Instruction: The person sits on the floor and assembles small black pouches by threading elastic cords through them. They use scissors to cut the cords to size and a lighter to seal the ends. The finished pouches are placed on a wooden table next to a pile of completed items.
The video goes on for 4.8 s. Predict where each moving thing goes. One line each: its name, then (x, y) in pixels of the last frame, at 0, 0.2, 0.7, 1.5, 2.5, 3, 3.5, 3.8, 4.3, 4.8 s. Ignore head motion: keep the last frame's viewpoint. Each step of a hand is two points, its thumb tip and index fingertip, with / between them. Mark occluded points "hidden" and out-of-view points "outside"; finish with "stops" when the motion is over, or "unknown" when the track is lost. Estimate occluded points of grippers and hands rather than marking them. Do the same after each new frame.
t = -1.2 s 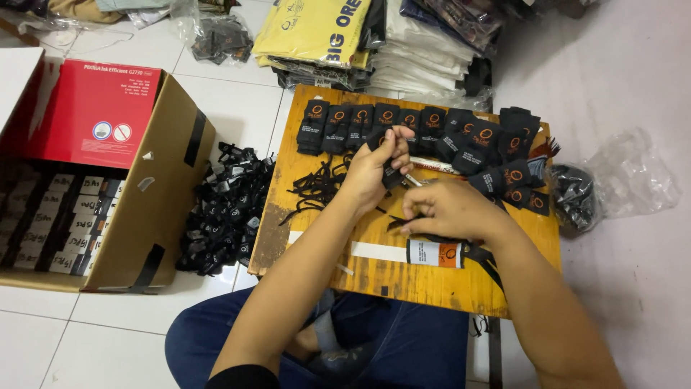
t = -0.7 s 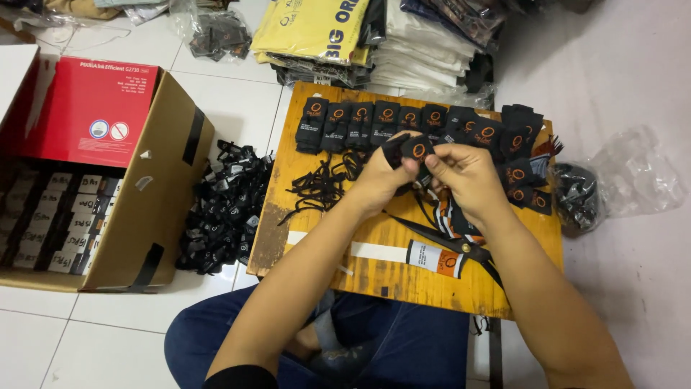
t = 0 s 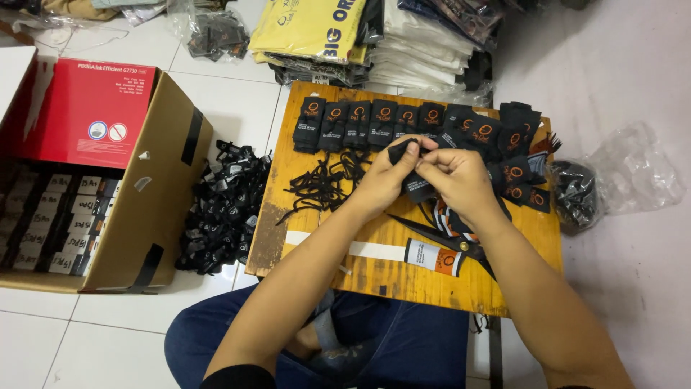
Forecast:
black fabric pouch bundle with orange logo: (411, 169) (407, 165) (403, 164) (386, 160) (391, 165) (397, 168) (395, 165) (396, 162) (391, 161) (387, 161)
white and orange fabric label: hidden hidden hidden (459, 213) (437, 217) stops
left hand: (418, 141)/(436, 144) (405, 135)/(428, 140) (405, 135)/(425, 139) (397, 131)/(411, 127) (404, 134)/(425, 138) (401, 134)/(429, 146) (401, 136)/(422, 142) (396, 131)/(420, 138) (403, 137)/(420, 137) (386, 126)/(407, 134)
right hand: (419, 165)/(416, 170) (416, 168)/(415, 174) (414, 164)/(411, 175) (460, 209)/(444, 198) (451, 148)/(461, 153) (404, 167)/(411, 172) (404, 173)/(409, 176) (403, 179)/(404, 176) (401, 178)/(402, 175) (404, 183)/(402, 184)

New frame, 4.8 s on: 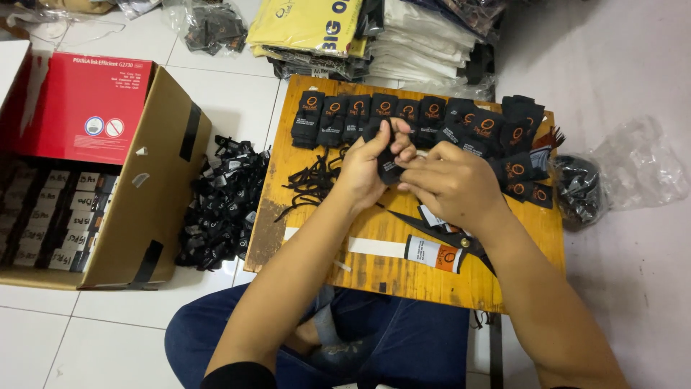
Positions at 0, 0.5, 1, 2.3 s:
white and orange fabric label: (435, 215) (444, 210) (418, 190) (407, 200)
left hand: (384, 119)/(406, 126) (401, 131)/(411, 131) (388, 122)/(419, 137) (413, 136)/(424, 134)
right hand: (403, 177)/(401, 178) (442, 217)/(448, 198) (433, 170)/(423, 160) (418, 154)/(407, 154)

